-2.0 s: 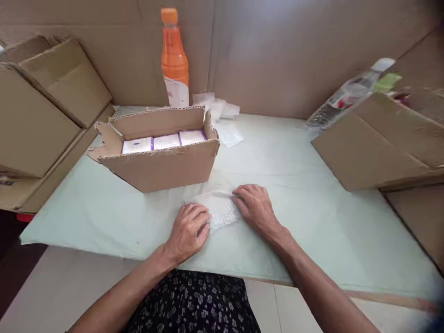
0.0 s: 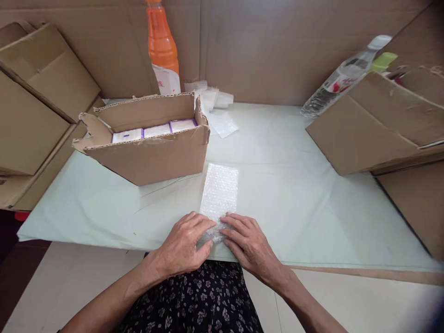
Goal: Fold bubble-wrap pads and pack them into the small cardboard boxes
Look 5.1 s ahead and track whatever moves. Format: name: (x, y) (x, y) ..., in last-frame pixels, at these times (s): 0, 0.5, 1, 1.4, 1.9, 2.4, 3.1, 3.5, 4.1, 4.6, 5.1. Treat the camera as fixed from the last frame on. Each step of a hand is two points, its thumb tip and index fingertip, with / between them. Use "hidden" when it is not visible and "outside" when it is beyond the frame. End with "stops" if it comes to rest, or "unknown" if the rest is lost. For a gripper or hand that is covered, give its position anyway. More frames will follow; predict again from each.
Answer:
bubble-wrap sheet: (219, 202) (218, 198) (217, 195) (217, 193) (217, 193) (218, 192) (217, 192) (216, 192) (216, 192) (211, 199) (210, 206)
left hand: (208, 240)/(219, 228) (203, 217)/(209, 210) (202, 211)/(207, 198) (201, 217)/(208, 209) (201, 212)/(210, 208) (202, 209)/(208, 202) (204, 210)/(211, 206) (203, 208)/(210, 203) (201, 205)/(203, 195) (204, 211)/(209, 205) (192, 211)/(185, 192)
right hand: (228, 237)/(220, 233) (232, 227)/(229, 213) (225, 222)/(217, 218) (225, 217)/(216, 214) (226, 214)/(218, 209) (224, 213)/(219, 209) (224, 213)/(218, 209) (224, 212)/(217, 208) (222, 211)/(217, 204) (223, 215)/(216, 207) (226, 212)/(220, 208)

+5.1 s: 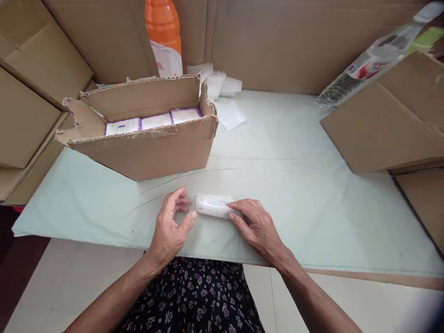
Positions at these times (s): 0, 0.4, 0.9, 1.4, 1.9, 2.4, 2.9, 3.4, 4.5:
bubble-wrap sheet: (214, 205) (206, 211) (205, 219) (207, 224) (209, 217) (230, 172) (187, 192) (175, 212) (150, 113)
left hand: (194, 211)/(188, 190) (198, 216)/(190, 194) (206, 223)/(201, 198) (206, 224)/(204, 207) (173, 199)/(174, 181) (121, 171)/(115, 153) (188, 210)/(176, 180) (154, 214)/(159, 184) (103, 112)/(108, 86)
right hand: (231, 213)/(225, 208) (224, 220)/(217, 215) (220, 227)/(215, 225) (220, 225)/(216, 225) (220, 217)/(220, 220) (236, 178)/(233, 175) (189, 208)/(191, 209) (195, 206)/(197, 204) (191, 101)/(189, 102)

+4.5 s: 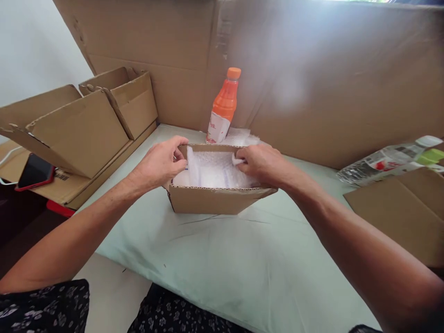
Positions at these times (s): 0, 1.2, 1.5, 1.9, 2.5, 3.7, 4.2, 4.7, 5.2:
bubble-wrap sheet: (215, 170) (214, 177) (214, 177) (265, 196) (252, 228) hidden hidden hidden hidden
small cardboard box with purple-and-white packs: (214, 183) (214, 183) (214, 183) (268, 201) (247, 230) hidden hidden hidden hidden
small cardboard box with white product carton: (75, 132) (75, 132) (75, 132) (75, 132) (75, 132) (75, 132) (79, 131) (148, 174) (166, 197)
left hand: (182, 163)/(188, 144) (171, 164)/(175, 162) (165, 202)/(156, 181) (217, 213)/(213, 195) (208, 240)/(201, 223) (261, 293)/(265, 275) (64, 128)/(36, 100) (100, 190)/(113, 178) (157, 228)/(137, 195)
right hand: (244, 167)/(246, 170) (267, 167)/(258, 167) (271, 206)/(274, 189) (280, 228)/(286, 226) (287, 290)/(308, 229) unknown

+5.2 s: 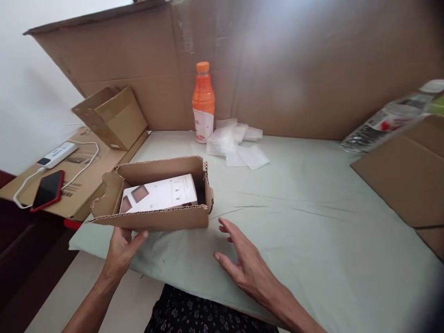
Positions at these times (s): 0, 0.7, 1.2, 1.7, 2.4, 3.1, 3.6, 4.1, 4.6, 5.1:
small cardboard box with white product carton: (160, 197) (199, 167) (200, 168) (205, 168) (222, 147) (222, 141) stops
bubble-wrap sheet: (254, 156) (260, 155) (266, 178) (234, 238) (230, 241) (230, 241) (232, 241) (234, 239) (231, 236) (228, 221)
left hand: (149, 226)/(129, 198) (189, 198)/(178, 187) (188, 198)/(178, 188) (185, 200)/(179, 191) (192, 172)/(192, 169) (198, 205)/(200, 193) (212, 271)/(221, 265) (232, 258)/(237, 237) (228, 257)/(233, 239) (208, 239)/(219, 229)
right hand: (221, 253)/(220, 220) (253, 180)/(249, 174) (286, 208)/(282, 199) (227, 272)/(211, 257) (245, 175)/(242, 169) (258, 194)/(254, 186) (234, 192)/(230, 188) (223, 206)/(220, 193) (247, 217)/(237, 211) (243, 248)/(236, 248)

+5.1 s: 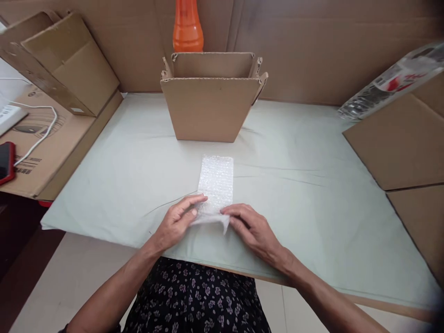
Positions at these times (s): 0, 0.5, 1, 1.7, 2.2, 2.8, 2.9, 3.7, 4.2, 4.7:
bubble-wrap sheet: (215, 191) (216, 188) (218, 188) (217, 185) (216, 182) stops
left hand: (194, 210)/(205, 199) (201, 206)/(202, 192) (201, 204)/(203, 187) (200, 213)/(208, 208) (200, 199)/(204, 196) (203, 205)/(210, 199) (203, 203)/(210, 198) (204, 191)/(208, 187) (206, 197)/(211, 193) (208, 196)/(211, 183)
right hand: (229, 216)/(222, 216) (234, 209)/(233, 192) (235, 208)/(231, 193) (224, 212)/(216, 208) (230, 200)/(225, 194) (232, 202)/(224, 200) (231, 203)/(224, 201) (232, 202)/(224, 193) (232, 200)/(225, 193) (231, 196)/(223, 188)

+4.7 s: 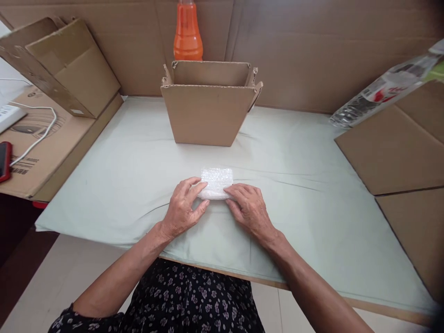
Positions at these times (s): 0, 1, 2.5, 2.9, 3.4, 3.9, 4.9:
bubble-wrap sheet: (216, 184) (214, 187) (213, 192) (211, 193) (214, 197) (216, 203) (319, 249)
left hand: (205, 199)/(209, 186) (204, 197)/(209, 191) (206, 204)/(211, 198) (202, 206)/(207, 182) (204, 207)/(210, 201) (210, 206)/(211, 193) (314, 228)/(324, 210)
right hand: (228, 198)/(220, 191) (229, 197)/(224, 188) (225, 206)/(221, 198) (224, 212)/(217, 205) (218, 217)/(223, 186) (223, 210)/(225, 195) (336, 264)/(336, 261)

